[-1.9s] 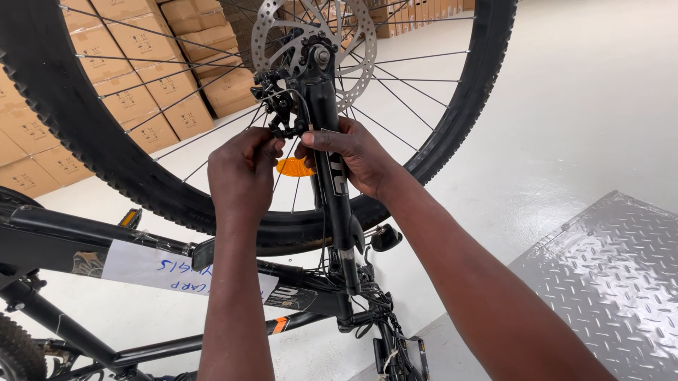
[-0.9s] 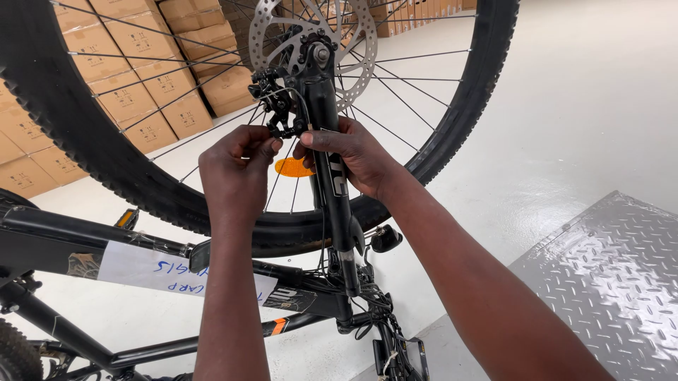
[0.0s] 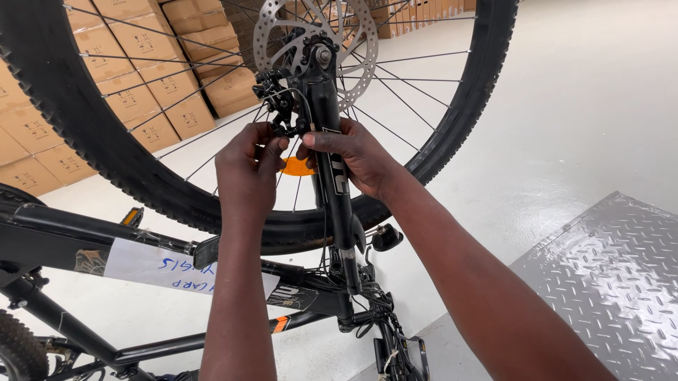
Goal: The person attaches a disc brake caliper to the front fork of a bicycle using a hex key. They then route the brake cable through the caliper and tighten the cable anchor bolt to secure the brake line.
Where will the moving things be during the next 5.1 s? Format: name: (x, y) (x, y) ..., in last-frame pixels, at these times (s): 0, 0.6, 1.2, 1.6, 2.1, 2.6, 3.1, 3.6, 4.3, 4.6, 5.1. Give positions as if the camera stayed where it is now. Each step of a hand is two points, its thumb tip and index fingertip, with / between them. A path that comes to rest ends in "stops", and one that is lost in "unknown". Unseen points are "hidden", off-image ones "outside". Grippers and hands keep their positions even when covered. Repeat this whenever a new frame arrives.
left hand: (280, 140)/(278, 136) (269, 138)/(274, 143) (270, 137)/(275, 139) (275, 141)/(274, 136) (265, 139)/(274, 141) (266, 140)/(273, 146) (269, 138)/(273, 136) (275, 139)/(267, 136) (273, 142)/(274, 141) (280, 143)/(274, 139) (267, 140)/(270, 135)

